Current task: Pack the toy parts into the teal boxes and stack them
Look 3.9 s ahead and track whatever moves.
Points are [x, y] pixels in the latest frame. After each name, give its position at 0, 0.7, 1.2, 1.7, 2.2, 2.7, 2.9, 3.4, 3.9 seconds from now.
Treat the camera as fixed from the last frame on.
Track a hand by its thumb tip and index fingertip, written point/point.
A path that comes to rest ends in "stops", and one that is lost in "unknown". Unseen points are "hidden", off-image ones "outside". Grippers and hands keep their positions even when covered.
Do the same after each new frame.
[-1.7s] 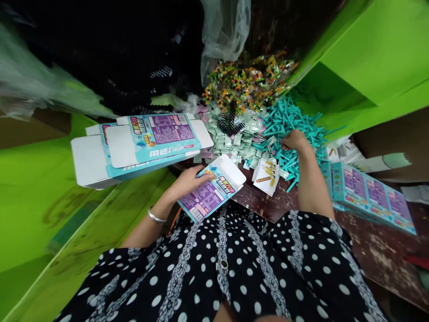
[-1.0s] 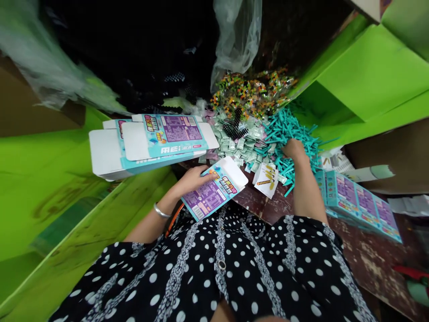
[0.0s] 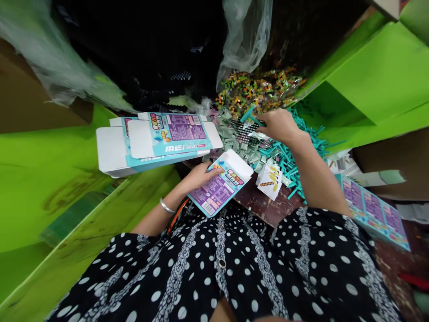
teal and purple toy box: [220, 185] [237, 186] [231, 185] [233, 182] [248, 189] [250, 200] [247, 202] [247, 212] [250, 217]
clear bag of colorful beads: hidden hidden [249, 103] [278, 114] [258, 164] hidden hidden hidden hidden
left hand: [223, 169]/[217, 170] [237, 171]/[228, 172] [233, 172]/[226, 172] [233, 170]/[225, 171] [246, 175]/[235, 176] [248, 185]/[237, 184] [242, 188]/[234, 170] [242, 182]/[238, 185] [256, 192]/[247, 185]
right hand: [256, 130]/[256, 124] [253, 167]/[251, 169] [249, 120]/[244, 112] [290, 111]/[286, 110] [263, 162]/[263, 162] [254, 183]/[264, 191] [273, 176]/[263, 173] [268, 197]/[262, 197] [262, 197]/[261, 194]

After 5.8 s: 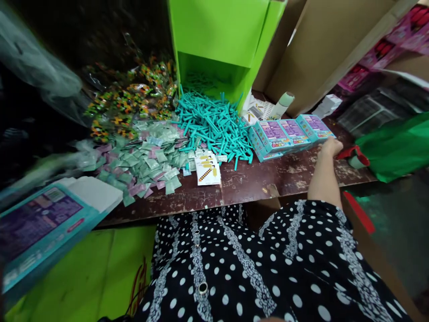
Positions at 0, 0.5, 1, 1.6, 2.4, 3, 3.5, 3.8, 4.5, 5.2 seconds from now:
teal and purple toy box: [316, 128] [292, 135] stops
teal and purple toy box: hidden hidden [137, 250] [142, 201] [167, 225] [162, 230] [149, 210] [168, 221] [159, 242] [151, 237]
right hand: [326, 128]/[326, 132] [179, 201]/[173, 184] [178, 247]/[174, 242] [184, 179]/[177, 149] [175, 192]/[189, 185] [167, 199]/[161, 199] [181, 215]/[174, 176] [199, 208]/[205, 196] [212, 183]/[212, 176] [171, 178]/[173, 183]

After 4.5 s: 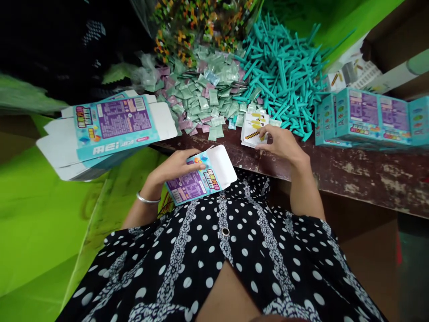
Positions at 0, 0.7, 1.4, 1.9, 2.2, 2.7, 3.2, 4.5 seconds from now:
teal and purple toy box: [199, 176] [195, 170] [200, 160] [198, 163] [198, 164] [198, 165] [199, 165] [217, 152]
small pale green sachet: hidden [226, 122] [220, 128] hidden hidden hidden hidden hidden
teal plastic stick: hidden hidden hidden [301, 122] [285, 42] [129, 46] [81, 47] [240, 94]
left hand: [207, 166]/[203, 161] [197, 157]/[193, 156] [198, 145]/[193, 149] [200, 145]/[194, 148] [202, 145]/[200, 143] [203, 146]/[201, 139] [204, 146]/[202, 139] [205, 133]/[206, 133]
right hand: [254, 146]/[258, 140] [222, 124]/[220, 130] [219, 125]/[223, 127] [295, 118]/[296, 120] [281, 36]/[280, 51] [132, 53]/[123, 50] [92, 66]/[80, 58] [212, 85]/[231, 103]

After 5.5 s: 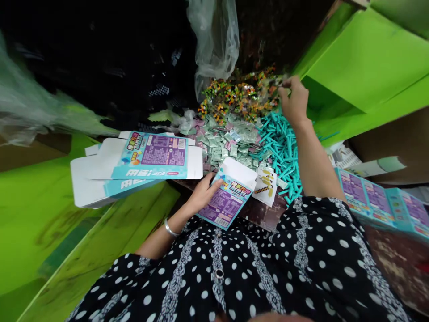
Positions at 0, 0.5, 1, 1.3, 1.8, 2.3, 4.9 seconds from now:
teal and purple toy box: [227, 196] [235, 203] [239, 204] [242, 209] [241, 213] [241, 221] [387, 202]
clear bag of colorful beads: [269, 93] [253, 168] [246, 183] hidden hidden hidden hidden
left hand: [223, 178]/[220, 179] [231, 186]/[226, 182] [236, 190]/[229, 183] [239, 194]/[233, 186] [236, 194]/[230, 177] [237, 191]/[233, 193] unknown
right hand: [264, 102]/[265, 105] [257, 160]/[260, 159] [250, 189]/[259, 195] [246, 189]/[259, 199] [264, 186]/[256, 188] [266, 203]/[261, 207] [403, 232]/[405, 235]

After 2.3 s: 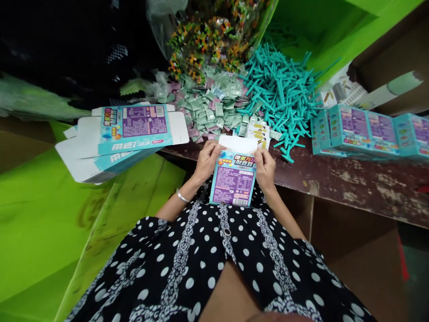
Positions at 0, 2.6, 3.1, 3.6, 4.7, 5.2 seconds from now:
teal and purple toy box: [234, 174] [391, 129] stops
teal and purple toy box: [134, 128] hidden hidden [213, 187] [226, 166] [226, 173]
right hand: [255, 153]/[253, 159] [404, 156]/[405, 158] [255, 155]/[253, 131] [235, 199]/[228, 191] [241, 139]/[240, 148] [226, 151]/[232, 149]

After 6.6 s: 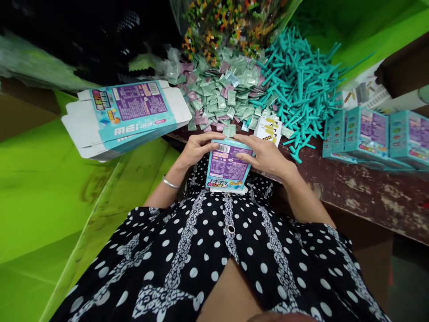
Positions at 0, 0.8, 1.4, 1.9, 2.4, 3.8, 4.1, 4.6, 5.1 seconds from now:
teal and purple toy box: [229, 165] [225, 176] [212, 168] [210, 168] [210, 168] [222, 155] [218, 152] [194, 169] [197, 161]
white pickaxe picture card: [269, 129] [269, 129] [269, 129] [269, 129] [268, 131] [249, 130] hidden hidden hidden
left hand: [221, 145]/[223, 139] [232, 172]/[234, 157] [216, 154]/[214, 152] [215, 154]/[212, 152] [215, 155]/[212, 153] [223, 138]/[218, 138] [218, 138]/[213, 139] [202, 154]/[195, 156] [200, 146]/[195, 149]
right hand: [236, 156]/[232, 134] [254, 154]/[253, 152] [264, 150]/[268, 143] [264, 146]/[266, 136] [270, 148]/[269, 137] [257, 131]/[256, 136] [273, 135]/[270, 140] [232, 132]/[229, 130] [223, 130]/[223, 132]

